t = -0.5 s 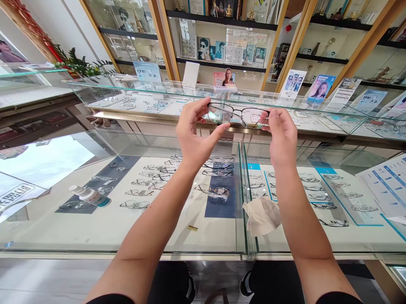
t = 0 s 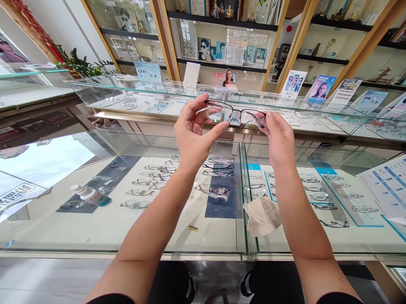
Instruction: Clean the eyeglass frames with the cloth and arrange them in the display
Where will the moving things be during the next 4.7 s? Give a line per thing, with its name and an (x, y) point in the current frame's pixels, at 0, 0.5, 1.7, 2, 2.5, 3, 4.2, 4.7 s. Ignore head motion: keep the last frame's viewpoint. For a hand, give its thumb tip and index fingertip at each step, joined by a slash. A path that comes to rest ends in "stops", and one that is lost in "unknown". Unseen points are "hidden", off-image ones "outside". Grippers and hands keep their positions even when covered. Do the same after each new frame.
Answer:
black thin-rimmed eyeglasses: (236, 116) (239, 118) (244, 132) (236, 125) (230, 154) (218, 185) stops
left hand: (227, 130)/(206, 92) (230, 131)/(212, 99) (238, 133)/(229, 116) (245, 134)/(241, 143) (226, 154)/(222, 157) (219, 184)/(220, 182) (216, 175)/(218, 172) (217, 168)/(220, 168)
right hand: (267, 112)/(255, 116) (270, 111)/(258, 112) (244, 131)/(247, 135) (240, 133)/(241, 136) (248, 133)/(255, 142) (245, 139)/(252, 137) (243, 140)/(248, 141) (248, 151)/(245, 152)

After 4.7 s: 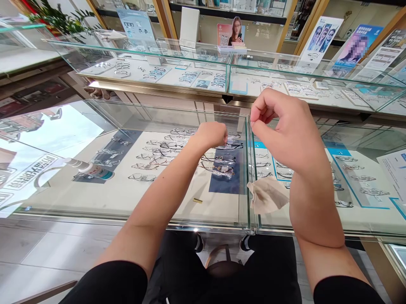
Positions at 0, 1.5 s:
left hand: (220, 145)/(223, 145) (229, 143)/(227, 144)
right hand: (260, 125)/(256, 126) (233, 151)/(234, 151)

